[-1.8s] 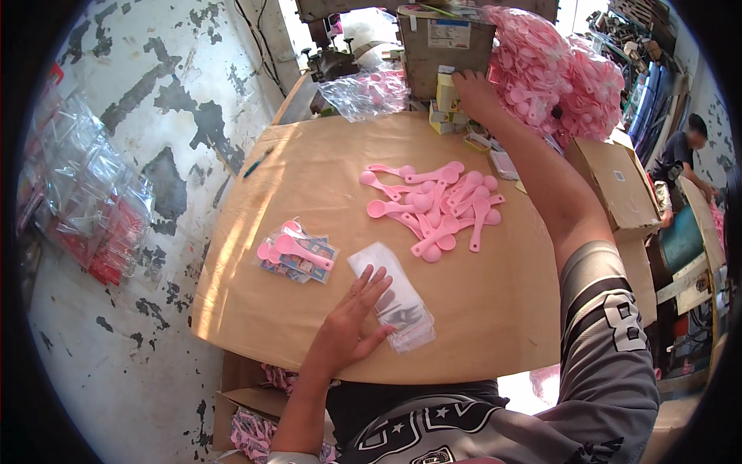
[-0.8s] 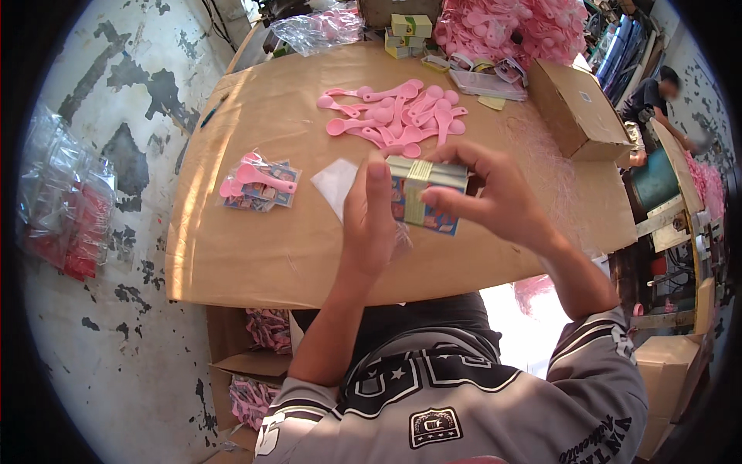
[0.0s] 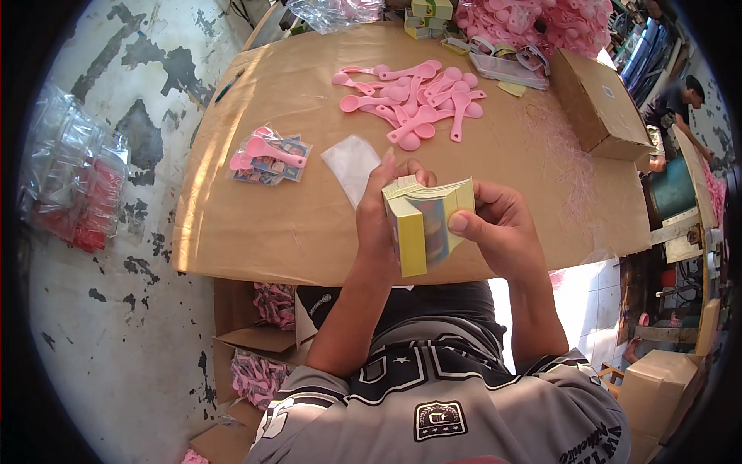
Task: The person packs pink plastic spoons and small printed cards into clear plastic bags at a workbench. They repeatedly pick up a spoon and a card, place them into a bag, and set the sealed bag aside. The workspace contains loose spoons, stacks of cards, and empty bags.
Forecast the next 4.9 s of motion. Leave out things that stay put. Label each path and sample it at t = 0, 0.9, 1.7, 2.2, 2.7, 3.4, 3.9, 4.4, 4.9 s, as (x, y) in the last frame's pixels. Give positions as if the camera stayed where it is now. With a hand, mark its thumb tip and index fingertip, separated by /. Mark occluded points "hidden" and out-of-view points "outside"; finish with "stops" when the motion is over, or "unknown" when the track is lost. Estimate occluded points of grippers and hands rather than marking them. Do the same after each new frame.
stack of printed cards: (424, 223) (424, 208) (426, 204) (414, 211) (414, 183) (447, 155) (460, 153) (496, 130) (477, 187)
yellow-green paper band: (403, 186) hidden hidden (400, 197) (407, 181) (421, 145) (445, 143) (490, 116) (467, 187)
left hand: (382, 151)/(416, 184) (384, 153)/(411, 183) (371, 153)/(404, 175) (343, 159)/(384, 179) (323, 183)/(374, 118) (423, 258)/(385, 139) (350, 199)/(379, 131) (442, 300)/(439, 191) (456, 207)/(461, 144)
right hand: (454, 218)/(443, 202) (456, 183)/(454, 166) (420, 207)/(434, 144) (430, 228)/(432, 167) (416, 217)/(433, 159) (447, 177)/(479, 132) (461, 184)/(495, 135) (497, 147)/(531, 121) (480, 201)/(490, 171)

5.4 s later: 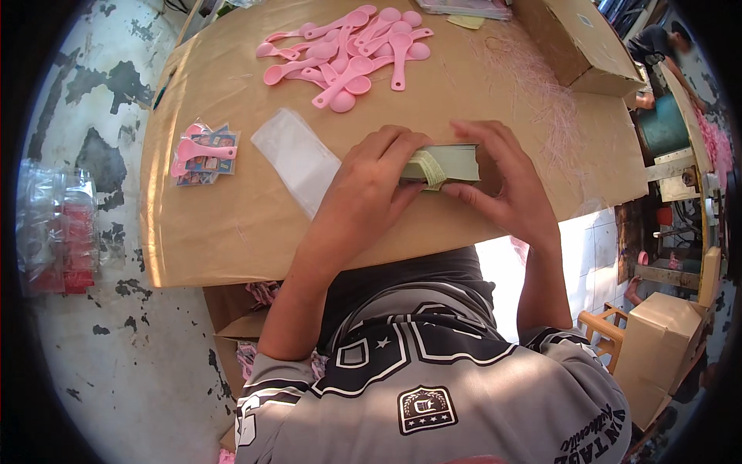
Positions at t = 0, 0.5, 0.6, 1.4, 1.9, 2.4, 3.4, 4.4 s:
stack of printed cards: (443, 166) (431, 170) (436, 169) (415, 138) (411, 127) (411, 136) (423, 166) (414, 160)
yellow-green paper band: (429, 168) (437, 205) (447, 220) hidden hidden hidden hidden hidden
left hand: (415, 186)/(427, 143) (419, 190)/(425, 148) (421, 189)/(425, 149) (407, 169)/(392, 127) (413, 148)/(393, 128) (406, 167)/(377, 112) (420, 195)/(383, 127) (415, 189)/(401, 149)
right hand: (455, 187)/(461, 136) (461, 216)/(472, 202) (476, 222)/(483, 209) (482, 149)/(484, 91) (435, 138)/(426, 126) (428, 161)/(430, 128) (433, 201)/(436, 132) (435, 195)/(437, 151)

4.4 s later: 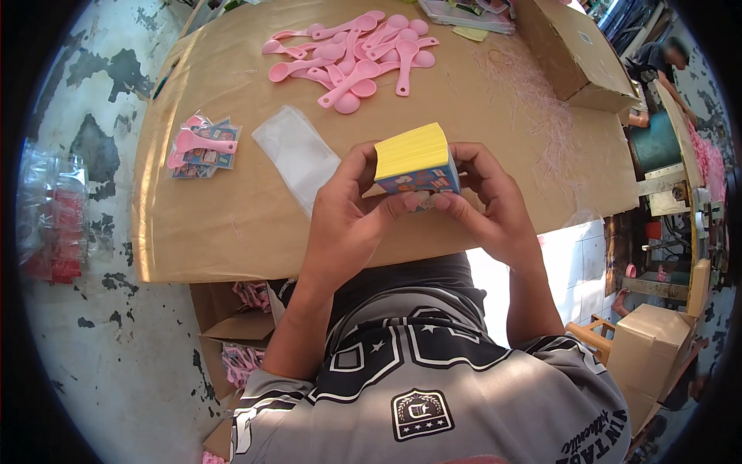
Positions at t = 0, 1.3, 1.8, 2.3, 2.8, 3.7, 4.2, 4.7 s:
stack of printed cards: (416, 165) (406, 152) stops
blue printed card: hidden (402, 152) (403, 150) (398, 152) (414, 144) (417, 141) (418, 141) (435, 133)
clear plastic bag: hidden hidden hidden (296, 154) (280, 153) (278, 152) (266, 155) (247, 165)
left hand: (417, 192)/(404, 153) (409, 199)/(410, 173) (377, 189)/(378, 153) (294, 170)/(278, 179) (281, 171)/(268, 180) (273, 164)/(244, 144) (261, 164)/(235, 148) (241, 158)/(212, 147)
right hand: (435, 199)/(438, 157) (296, 332)/(262, 332) (363, 256)/(360, 229) (406, 153)/(433, 151) (421, 150)/(434, 162) (432, 136)/(438, 152) (433, 138)/(437, 152) (459, 127)/(448, 135)

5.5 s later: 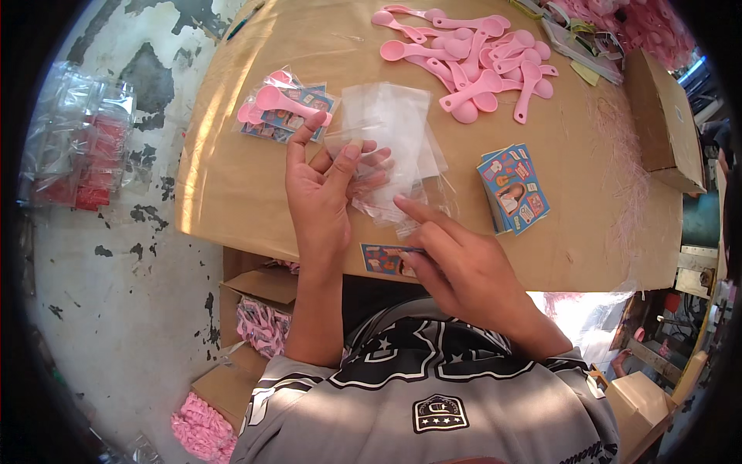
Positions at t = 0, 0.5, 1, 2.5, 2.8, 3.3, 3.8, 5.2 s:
blue printed card: (388, 260) (408, 235) (440, 187) (472, 196) (476, 187) (473, 139) (474, 139) (377, 138)
clear plastic bag: (371, 174) (369, 173) (364, 156) (435, 177) (439, 163) (482, 152) (478, 149) (395, 160)
left hand: (358, 144)/(327, 116) (342, 144)/(311, 126) (339, 132)/(314, 116) (428, 151)/(386, 116) (440, 151)/(402, 113) (481, 164)/(432, 107) (426, 143)/(445, 112) (345, 99)/(381, 83)
right hand: (414, 257)/(420, 244) (431, 237)/(433, 220) (463, 205)/(463, 193) (494, 211)/(487, 200) (495, 207)/(487, 191) (515, 171)/(521, 157) (505, 164)/(502, 164) (469, 220)/(460, 207)

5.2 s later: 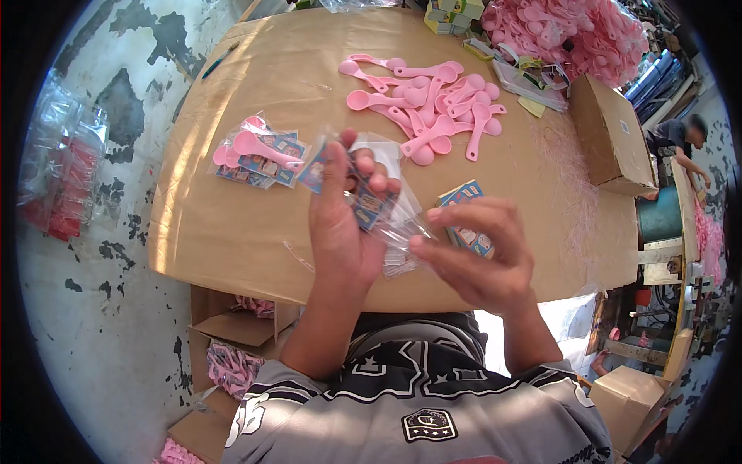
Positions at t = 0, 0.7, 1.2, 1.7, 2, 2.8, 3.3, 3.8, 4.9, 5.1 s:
blue printed card: (348, 183) (367, 197) (299, 183) (359, 188) (385, 205) (469, 292) (446, 277) (425, 257) (409, 250) (410, 247)
clear plastic bag: (365, 203) (387, 219) (320, 197) (380, 207) (394, 214) (472, 283) (448, 269) (426, 246) (411, 238) (410, 241)
pink plastic spoon: (478, 130) (477, 114) (472, 192) (370, 195) (374, 192) (471, 236) (451, 240) (422, 219) (409, 218) (410, 210)
left hand: (320, 149)/(350, 133) (318, 160)/(358, 136) (235, 167)/(269, 133) (308, 157)/(346, 126) (347, 167)/(380, 141) (406, 247)/(408, 192) (428, 248)/(423, 226) (416, 226)/(409, 185) (412, 222)/(405, 179) (406, 216)/(403, 178)
right hand: (432, 249)/(425, 239) (470, 142)/(485, 136) (490, 224)/(489, 208) (422, 239)/(424, 212) (425, 239)/(444, 208) (459, 272)/(471, 216) (434, 271)/(440, 224) (438, 243)/(451, 203) (537, 190)/(534, 181) (443, 206)/(437, 195)

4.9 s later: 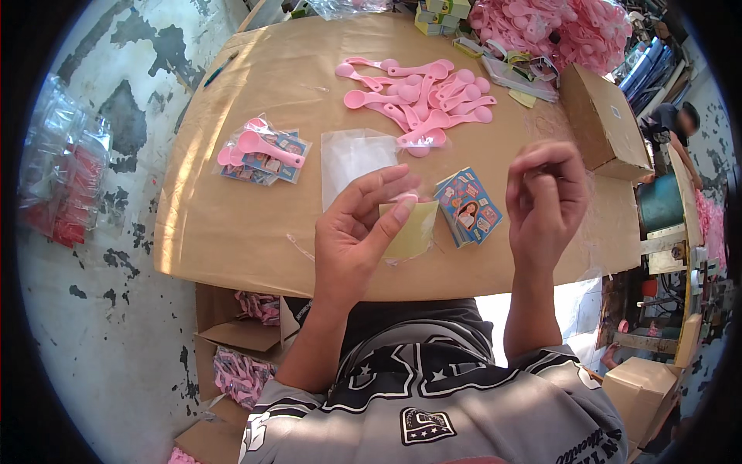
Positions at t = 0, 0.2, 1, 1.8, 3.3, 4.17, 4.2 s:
blue printed card: (408, 230) (409, 226) (420, 238) (224, 180) (209, 191) stops
clear plastic bag: (409, 218) (409, 221) (420, 235) (222, 181) (207, 192) stops
pink plastic spoon: (407, 200) (408, 192) (414, 205) (215, 183) (202, 189) stops
blue printed card: (470, 205) (470, 205) (470, 205) (470, 205) (488, 192) (502, 180) (502, 180)
clear plastic bag: hidden hidden hidden (348, 191) (312, 161) (333, 180) (331, 179)
left hand: (410, 205)/(402, 167) (404, 199)/(400, 165) (376, 216)/(382, 210) (273, 203)/(270, 162) (296, 183)/(294, 191) (322, 191)/(306, 198) (319, 188)/(306, 197)
right hand: (528, 167)/(525, 158) (440, 189)/(433, 179) (451, 214)/(440, 215) (517, 183)/(515, 161) (506, 184)/(501, 192) (523, 177)/(515, 180) (523, 178)/(516, 181)

